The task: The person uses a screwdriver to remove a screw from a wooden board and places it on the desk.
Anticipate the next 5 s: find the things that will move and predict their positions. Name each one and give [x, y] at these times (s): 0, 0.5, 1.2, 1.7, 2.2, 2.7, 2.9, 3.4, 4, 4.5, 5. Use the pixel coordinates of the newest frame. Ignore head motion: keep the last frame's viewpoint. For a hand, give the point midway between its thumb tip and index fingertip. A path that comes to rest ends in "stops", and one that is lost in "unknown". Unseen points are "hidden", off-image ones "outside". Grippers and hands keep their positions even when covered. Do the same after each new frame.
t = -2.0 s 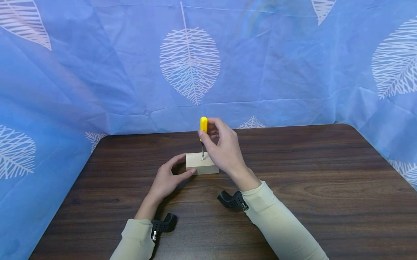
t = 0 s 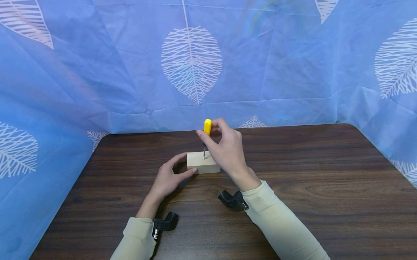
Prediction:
yellow-handled screwdriver: [207, 136] [204, 136] [205, 136] [204, 135] [206, 132] [276, 155] [287, 171] [286, 178] stops
small metal screw: [204, 157] [204, 157] [204, 157] [204, 157] [203, 157] [203, 157] [203, 157] [203, 157] [203, 157] [203, 156] [225, 154]
right hand: [206, 131] [203, 129] [206, 130] [205, 128] [211, 124] [278, 147] [289, 162] [289, 168] [224, 154] [206, 156] [229, 151]

